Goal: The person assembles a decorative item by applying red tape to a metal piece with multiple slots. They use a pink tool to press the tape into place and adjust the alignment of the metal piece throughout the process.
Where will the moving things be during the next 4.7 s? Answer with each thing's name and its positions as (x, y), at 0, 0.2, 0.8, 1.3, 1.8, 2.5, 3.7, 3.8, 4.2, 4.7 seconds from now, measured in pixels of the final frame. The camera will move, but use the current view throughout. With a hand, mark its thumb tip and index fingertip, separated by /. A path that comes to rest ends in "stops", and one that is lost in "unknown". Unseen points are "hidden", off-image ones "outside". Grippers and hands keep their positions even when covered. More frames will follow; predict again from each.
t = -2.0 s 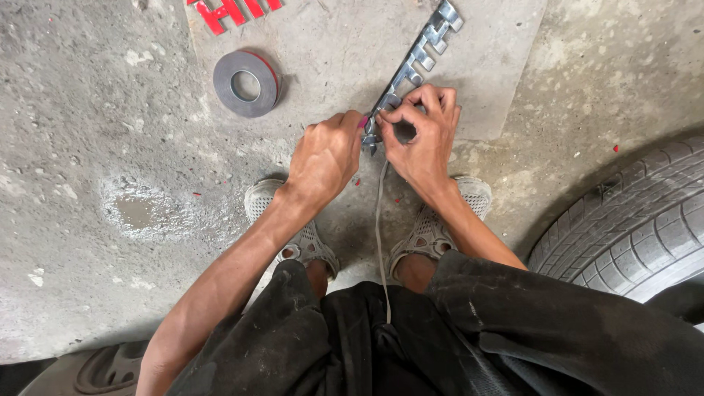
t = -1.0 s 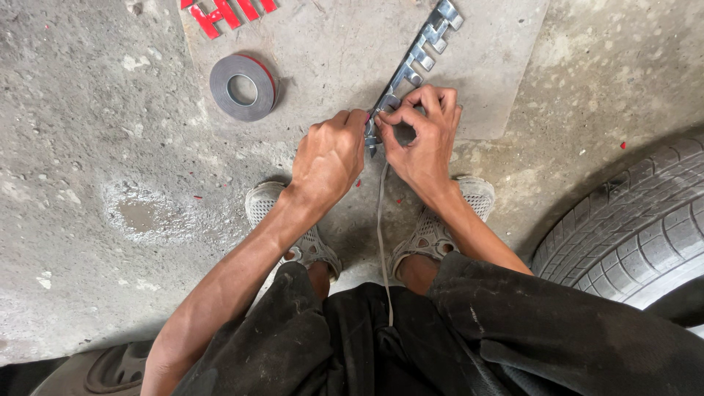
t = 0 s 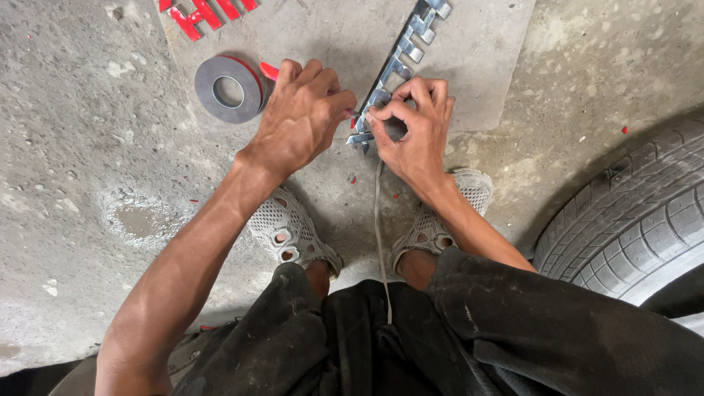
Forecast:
pink and red utility knife: (308, 93) (309, 94) (310, 93) (317, 88) (313, 82) (336, 72) hidden hidden hidden hidden
left hand: (349, 115)/(348, 111) (350, 113)/(350, 110) (346, 109)/(348, 112) (350, 107)/(349, 109) (338, 99)/(344, 106) (353, 109)/(348, 114) (349, 133)/(340, 135) (350, 134)/(341, 134) (350, 134)/(342, 135) (347, 133)/(354, 129)

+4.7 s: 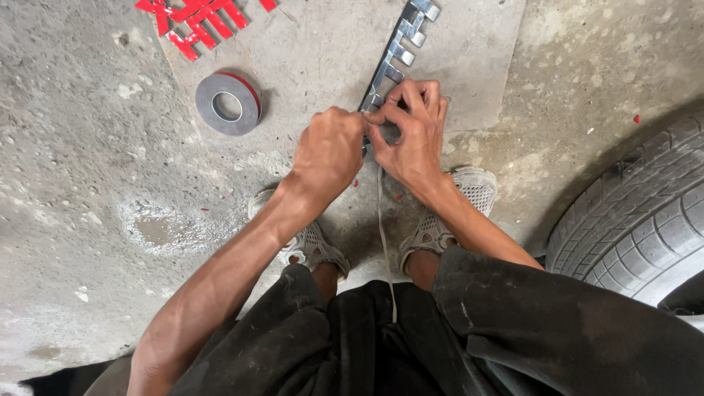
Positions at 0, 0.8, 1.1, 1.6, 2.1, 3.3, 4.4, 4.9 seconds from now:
chrome slotted letter emblem: (395, 68) (399, 64) (403, 64) (401, 66) (401, 66) (398, 62) (392, 86) (390, 94)
pink and red utility knife: hidden (350, 128) (356, 127) (355, 129) (355, 127) (337, 138) (382, 61) (384, 73)
left hand: (349, 135)/(355, 131) (351, 135)/(349, 130) (360, 137)/(356, 130) (359, 139)/(357, 130) (357, 138)/(355, 129) (353, 147)/(353, 139) (377, 75)/(380, 51) (374, 97)/(376, 73)
right hand: (370, 125)/(376, 123) (371, 119)/(384, 120) (373, 122)/(387, 119) (372, 124)/(385, 122) (370, 125)/(384, 122) (367, 120)/(385, 118) (403, 73)/(410, 45) (396, 79)/(407, 63)

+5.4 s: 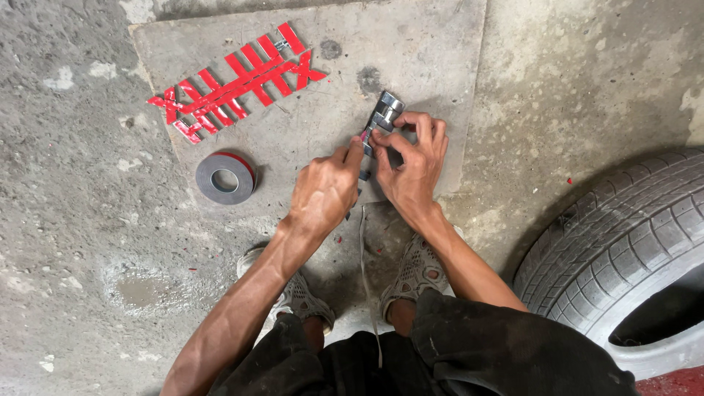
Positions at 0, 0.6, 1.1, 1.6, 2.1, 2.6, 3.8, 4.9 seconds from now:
chrome slotted letter emblem: (368, 150) (367, 146) (363, 148) (365, 146) (368, 146) (366, 145) (367, 135) (367, 137)
pink and red utility knife: (362, 139) (358, 145) (352, 148) (354, 147) (357, 149) (350, 161) (348, 160) (343, 170)
left hand: (348, 174)/(354, 138) (348, 172)/(351, 143) (344, 169)/(345, 149) (347, 174)/(348, 148) (346, 176)/(349, 151) (343, 189)/(345, 162) (343, 177)/(344, 166) (339, 190)/(338, 175)
right hand: (374, 141)/(378, 139) (372, 138)/(377, 137) (366, 143)/(373, 130) (367, 142)/(375, 131) (368, 144)/(376, 133) (367, 142)/(375, 132) (357, 154)/(372, 123) (350, 182)/(360, 163)

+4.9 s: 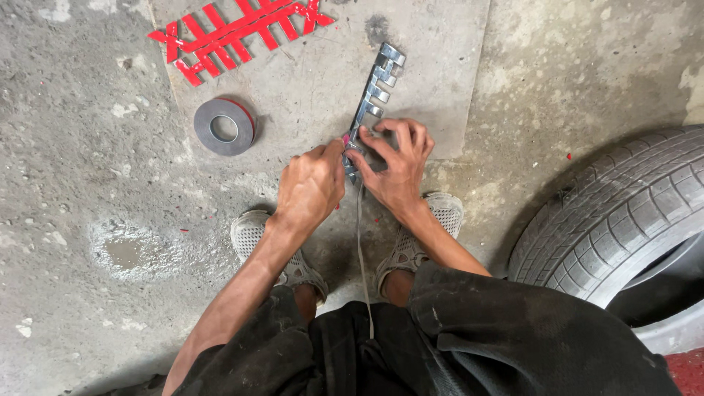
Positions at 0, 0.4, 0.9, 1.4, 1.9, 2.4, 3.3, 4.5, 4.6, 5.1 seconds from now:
chrome slotted letter emblem: (371, 109) (370, 109) (374, 85) (373, 91) (372, 88) (371, 88) (371, 84) (404, 56) (394, 76) (320, 201)
pink and red utility knife: (345, 141) (346, 145) (345, 124) (346, 131) (341, 140) (338, 138) (333, 151) (323, 58) (323, 58) hidden
left hand: (340, 160)/(340, 146) (339, 166)/(341, 151) (338, 142)/(338, 133) (340, 152)/(341, 142) (333, 156)/(337, 144) (328, 154)/(332, 145) (333, 173)/(335, 151) (372, 89)/(374, 83) (354, 94)/(353, 99) (295, 147)/(294, 136)
right hand: (351, 155)/(363, 135) (348, 155)/(361, 130) (354, 131)/(362, 113) (358, 140)/(357, 123) (357, 141)/(355, 124) (356, 137)/(356, 124) (360, 132)/(357, 118) (384, 83)/(392, 67) (409, 78)/(408, 51) (338, 143)/(340, 112)

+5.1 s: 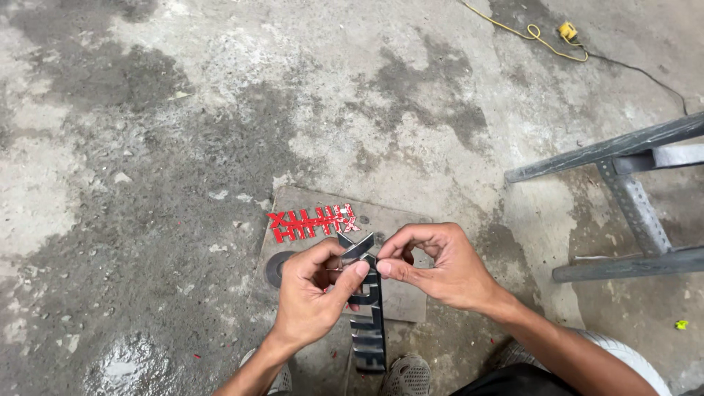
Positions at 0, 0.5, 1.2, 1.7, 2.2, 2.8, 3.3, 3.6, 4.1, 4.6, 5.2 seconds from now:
chrome slotted letter emblem: (367, 299) (369, 306) (362, 297) (369, 288) (350, 283) (349, 283) (347, 216) (335, 181) (311, 247) (311, 243) (326, 243)
left hand: (364, 269)/(362, 267) (368, 269)/(362, 272) (354, 259)/(351, 260) (367, 272)/(362, 271) (334, 256)/(332, 252) (329, 259)/(326, 253) (355, 248)/(354, 235) (341, 214)/(336, 210) (316, 246)/(312, 239) (340, 269)/(333, 261) (352, 263)/(346, 260)
right hand: (384, 269)/(383, 260) (377, 281)/(384, 273) (384, 277)/(377, 248) (376, 273)/(386, 267) (392, 257)/(392, 234) (369, 285)/(370, 279) (366, 211)/(366, 206) unknown

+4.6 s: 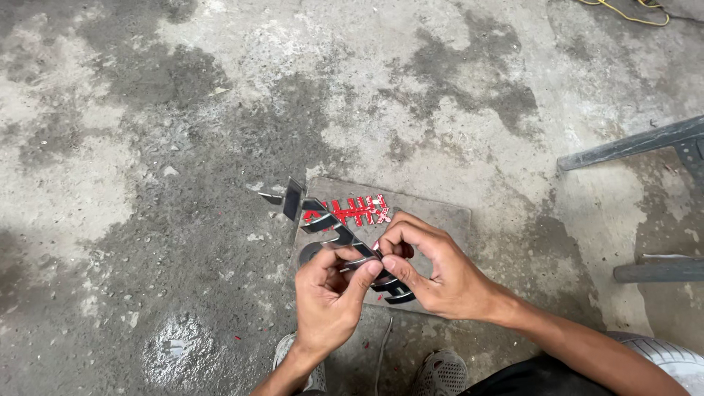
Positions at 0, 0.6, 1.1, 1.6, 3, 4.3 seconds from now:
chrome slotted letter emblem: (343, 240) (359, 239) (347, 172) (316, 189) (310, 230) (327, 218)
left hand: (373, 266)/(366, 258) (385, 260)/(380, 257) (366, 204)/(370, 206) (349, 213)/(337, 213) (341, 256)/(329, 236) (381, 279)/(345, 228)
right hand: (383, 267)/(392, 261) (402, 260)/(402, 251) (354, 189)/(352, 182) unknown

